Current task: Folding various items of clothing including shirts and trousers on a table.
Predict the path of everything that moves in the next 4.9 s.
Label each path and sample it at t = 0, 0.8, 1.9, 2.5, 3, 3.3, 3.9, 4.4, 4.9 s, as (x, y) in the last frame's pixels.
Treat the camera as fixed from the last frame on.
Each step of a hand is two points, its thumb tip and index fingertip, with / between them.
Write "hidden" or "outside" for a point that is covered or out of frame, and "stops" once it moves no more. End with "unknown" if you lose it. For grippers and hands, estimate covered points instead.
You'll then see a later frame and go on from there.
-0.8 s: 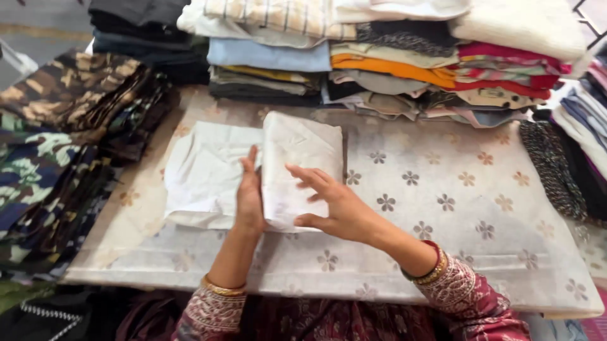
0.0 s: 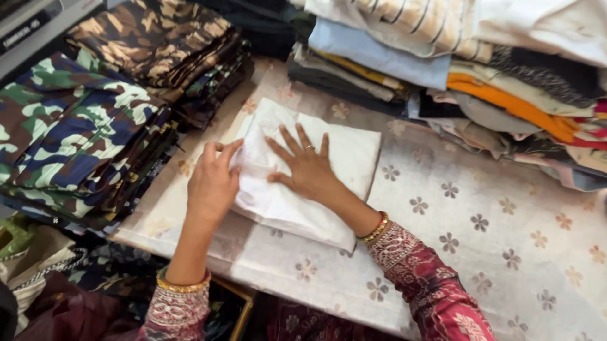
white collared shirt: (305, 175) (319, 169) (476, 255) (453, 241) (472, 244) (487, 260) stops
left hand: (241, 173)/(244, 143) (268, 191)/(249, 141) (406, 235)/(422, 227) (427, 175)/(433, 143) (419, 208)/(424, 166) (425, 238)/(446, 198) (475, 209)/(487, 186) (467, 213)/(474, 179) (467, 214)/(472, 180)
right hand: (267, 182)/(268, 140) (345, 130)/(342, 92) (547, 311)/(549, 289) (514, 202)/(534, 187) (530, 255)/(553, 227) (536, 288)/(552, 257) (473, 209)/(491, 181) stops

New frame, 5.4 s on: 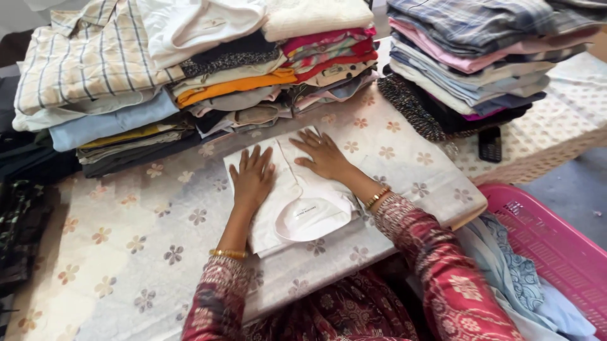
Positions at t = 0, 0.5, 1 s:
left hand: (274, 171)/(269, 151) (287, 262)/(276, 230) (275, 192)/(276, 174)
right hand: (296, 163)/(293, 140) (355, 231)/(341, 211) (316, 195)/(302, 174)

